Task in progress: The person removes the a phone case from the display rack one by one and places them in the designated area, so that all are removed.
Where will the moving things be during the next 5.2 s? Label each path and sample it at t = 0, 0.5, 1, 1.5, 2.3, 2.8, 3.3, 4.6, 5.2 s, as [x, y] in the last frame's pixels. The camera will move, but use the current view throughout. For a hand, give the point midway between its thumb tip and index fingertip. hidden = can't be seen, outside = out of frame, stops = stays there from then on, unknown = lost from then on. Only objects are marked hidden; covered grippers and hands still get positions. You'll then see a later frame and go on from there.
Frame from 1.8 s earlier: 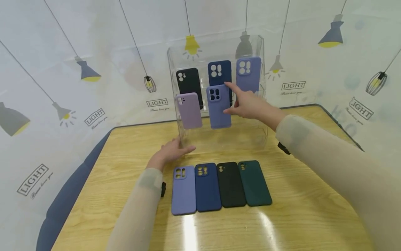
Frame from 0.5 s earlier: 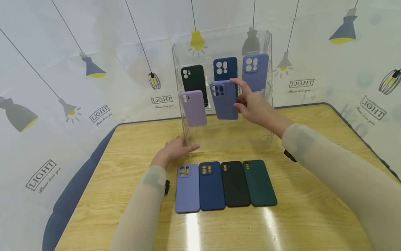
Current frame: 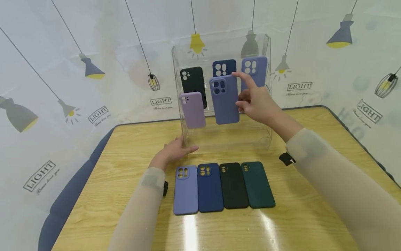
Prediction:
periwinkle phone case: [225, 100] [237, 114] [257, 137] [272, 161] [283, 177] [282, 178] [282, 179] [285, 183] [285, 183]
right hand: [234, 91] [245, 104] [262, 121] [275, 144] [283, 159] [283, 162] [284, 164] [221, 102] [204, 103]

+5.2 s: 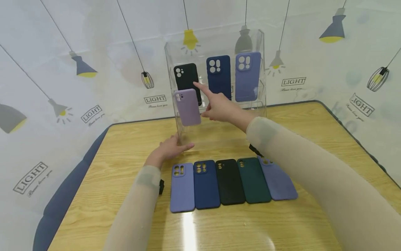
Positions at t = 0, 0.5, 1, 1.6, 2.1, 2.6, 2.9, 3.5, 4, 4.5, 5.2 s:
pale lilac phone case: [188, 107] [187, 109] [186, 110] [190, 99] [215, 106] [254, 115] [274, 123] [291, 140] [304, 162] [304, 172] [302, 175]
right hand: [198, 100] [196, 104] [194, 106] [199, 96] [224, 100] [263, 108] [282, 113] [296, 129] [305, 149] [304, 160] [304, 161]

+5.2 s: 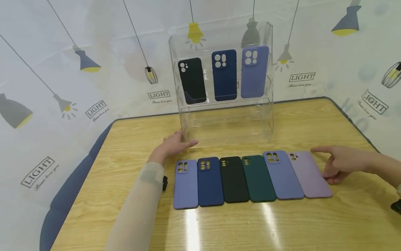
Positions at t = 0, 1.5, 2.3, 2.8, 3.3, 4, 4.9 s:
periwinkle phone case: [254, 72] [254, 72] [249, 73] [247, 69] [256, 52] [266, 85] [327, 131]
right hand: [311, 160] [264, 65] [255, 64] [256, 63] [265, 49] [276, 77] [329, 115]

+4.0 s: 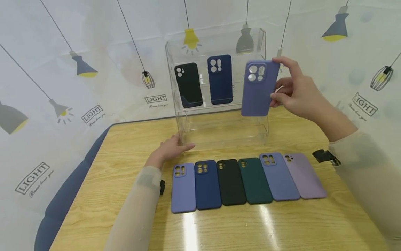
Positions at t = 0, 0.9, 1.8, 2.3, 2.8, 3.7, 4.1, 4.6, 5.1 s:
periwinkle phone case: [259, 88] [319, 132] [334, 168] [333, 173] [330, 173] [328, 173] [328, 173] [328, 173] hidden
right hand: [269, 81] [322, 117] [330, 149] [324, 154] [327, 156] [301, 137] [277, 145] [264, 118] [255, 120]

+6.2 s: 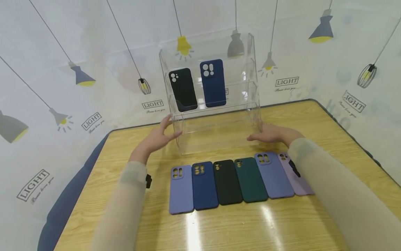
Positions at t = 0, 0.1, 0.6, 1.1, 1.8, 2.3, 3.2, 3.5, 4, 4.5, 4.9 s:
black phone case: [183, 89] [183, 89] [183, 89] [184, 90] [185, 91] [182, 89] [151, 75] [135, 105] [147, 176] [154, 191] [154, 192]
left hand: [178, 122] [175, 111] [175, 75] [178, 80] [179, 84] [178, 81] [143, 73] [128, 101] [146, 162] [156, 177] [156, 178]

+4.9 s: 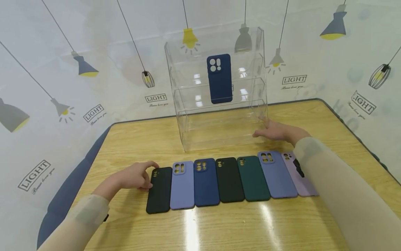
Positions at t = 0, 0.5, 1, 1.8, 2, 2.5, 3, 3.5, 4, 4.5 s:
navy blue phone case: [220, 79] [220, 79] [220, 79] [220, 79] [220, 79] [221, 78] [220, 80] [220, 74] [213, 65] [205, 74]
left hand: [158, 174] [161, 166] [186, 123] [209, 67] [212, 69] [215, 69] [212, 71] [212, 67] [205, 58] [195, 67]

